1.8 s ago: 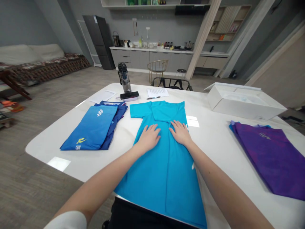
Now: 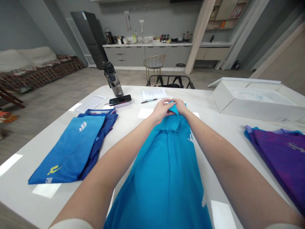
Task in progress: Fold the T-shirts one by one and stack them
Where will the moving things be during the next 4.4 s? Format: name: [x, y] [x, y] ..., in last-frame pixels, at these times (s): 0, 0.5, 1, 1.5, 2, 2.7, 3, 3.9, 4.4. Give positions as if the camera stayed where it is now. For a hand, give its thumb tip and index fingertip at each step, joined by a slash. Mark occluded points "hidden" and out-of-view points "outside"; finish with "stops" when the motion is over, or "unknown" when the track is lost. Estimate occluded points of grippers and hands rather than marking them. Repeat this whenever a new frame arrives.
turquoise T-shirt with white print: [164, 162] [164, 166] [166, 168] [169, 174] [169, 169] [168, 174] [169, 181] [169, 188] [174, 198]
left hand: [173, 103]/[171, 102] [177, 137]/[175, 132] [185, 133]/[184, 133] [182, 152]/[178, 138] [171, 167]/[169, 152] [136, 189]/[137, 175] [128, 205]/[131, 194] outside outside
right hand: [170, 105]/[169, 104] [180, 119]/[183, 118] [187, 116]/[187, 114] [177, 133]/[177, 129] [172, 152]/[172, 147] [158, 177]/[156, 169] [145, 188]/[141, 177] [157, 221]/[151, 209] outside

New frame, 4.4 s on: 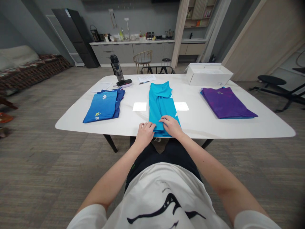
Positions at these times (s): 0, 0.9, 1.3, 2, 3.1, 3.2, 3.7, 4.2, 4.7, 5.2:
left hand: [152, 131]/[155, 128] [161, 121]/[161, 119] [163, 114]/[162, 112] [159, 101]/[158, 99] [155, 82]/[155, 82] [156, 83]/[156, 82] [161, 98]/[161, 95] [163, 110]/[161, 105] [164, 116]/[162, 110] [164, 127]/[164, 120]
right hand: [163, 123]/[158, 123] [164, 115]/[162, 115] [164, 104]/[165, 105] [162, 86]/[164, 87] [168, 84]/[168, 85] [167, 84]/[167, 85] [163, 90]/[162, 89] [163, 107]/[162, 102] [164, 113]/[164, 108] [166, 124]/[165, 118]

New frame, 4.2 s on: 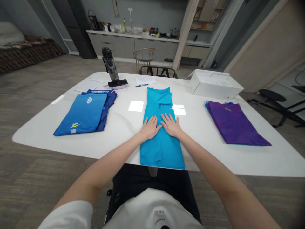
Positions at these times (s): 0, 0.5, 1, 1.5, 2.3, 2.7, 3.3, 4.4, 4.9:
turquoise T-shirt with white print: [160, 123] [160, 123] [160, 123] [161, 127] [160, 114] [160, 113] [160, 108] [159, 104] [160, 102]
left hand: [161, 126]/[158, 118] [162, 136]/[160, 126] [160, 152]/[161, 140] [138, 152]/[146, 157] [151, 113]/[149, 114] [151, 112]/[149, 114] unknown
right hand: [161, 121]/[161, 114] [162, 130]/[162, 122] [163, 148]/[163, 138] [181, 151]/[178, 153] [173, 116]/[175, 119] [170, 114]/[172, 115] [171, 100]/[171, 102] [158, 92]/[158, 90] [163, 95]/[165, 92]

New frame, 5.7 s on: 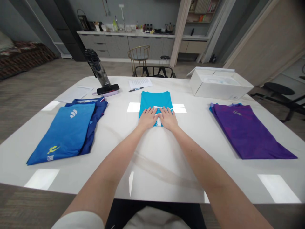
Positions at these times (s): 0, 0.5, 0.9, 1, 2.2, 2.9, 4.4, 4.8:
turquoise T-shirt with white print: [157, 108] [157, 108] [157, 108] [157, 109] [159, 140] [158, 133] [185, 145] [246, 157]
left hand: [158, 115]/[157, 109] [159, 124]/[155, 115] [146, 128]/[149, 122] [140, 127]/[144, 124] [134, 171]/[141, 167] [140, 125]/[139, 118] [186, 120]/[189, 116] [256, 131]/[260, 126]
right hand: [159, 114]/[160, 108] [160, 122]/[160, 115] [167, 130]/[165, 122] [173, 129]/[171, 124] [184, 170]/[180, 166] [174, 126]/[178, 121] [219, 137]/[216, 133] outside/[300, 154]

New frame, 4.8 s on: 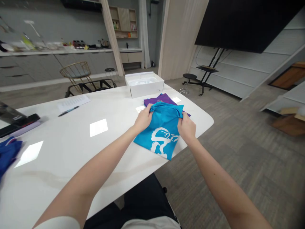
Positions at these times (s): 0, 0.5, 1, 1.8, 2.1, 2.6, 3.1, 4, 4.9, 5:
turquoise T-shirt with white print: [161, 129] [173, 117] [166, 107] [164, 110] stops
blue gradient T-shirt with yellow logo: outside outside outside outside outside outside outside outside [82, 143] [86, 143]
left hand: [152, 111]/[155, 106] [156, 105]/[155, 103] [148, 100]/[147, 98] [164, 114]/[161, 107] [167, 123]/[165, 115] [124, 135]/[127, 130] [13, 169]/[19, 161] [3, 161]/[14, 158] [127, 143]/[127, 146] [130, 148]/[130, 150]
right hand: [181, 118]/[180, 113] [180, 100]/[179, 98] [169, 91]/[168, 90] [164, 106]/[164, 103] [168, 114]/[167, 109] [129, 129]/[127, 123] [49, 158]/[52, 160] [54, 156]/[56, 159] [112, 124]/[114, 124] [111, 128]/[112, 126]

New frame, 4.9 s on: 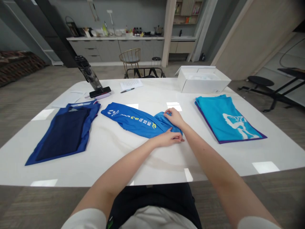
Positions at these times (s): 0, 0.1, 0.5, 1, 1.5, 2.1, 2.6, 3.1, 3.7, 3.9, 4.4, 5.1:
blue gradient T-shirt with yellow logo: [141, 122] [144, 123] [149, 131] [154, 129] [152, 128] [153, 131] [152, 130] [152, 129] [155, 129] [154, 129] [151, 128] [147, 125]
left hand: [178, 138]/[177, 141] [183, 145]/[182, 147] [144, 122]/[137, 117] [153, 114]/[152, 108] [155, 106]/[155, 102] [155, 114]/[154, 111] [154, 107]/[154, 109] [154, 107]/[149, 100] [144, 99]/[149, 102] [147, 103]/[145, 103] [132, 100]/[134, 100] [117, 96]/[118, 95]
right hand: [163, 113]/[164, 113] [163, 117]/[163, 115] [157, 129]/[156, 125] [154, 133]/[153, 128] [153, 140]/[155, 141] [159, 109]/[161, 111] [158, 112]/[158, 112] [150, 115]/[147, 111] [151, 106]/[154, 105] [147, 110]/[150, 110] [148, 106]/[153, 109] [148, 107]/[148, 107]

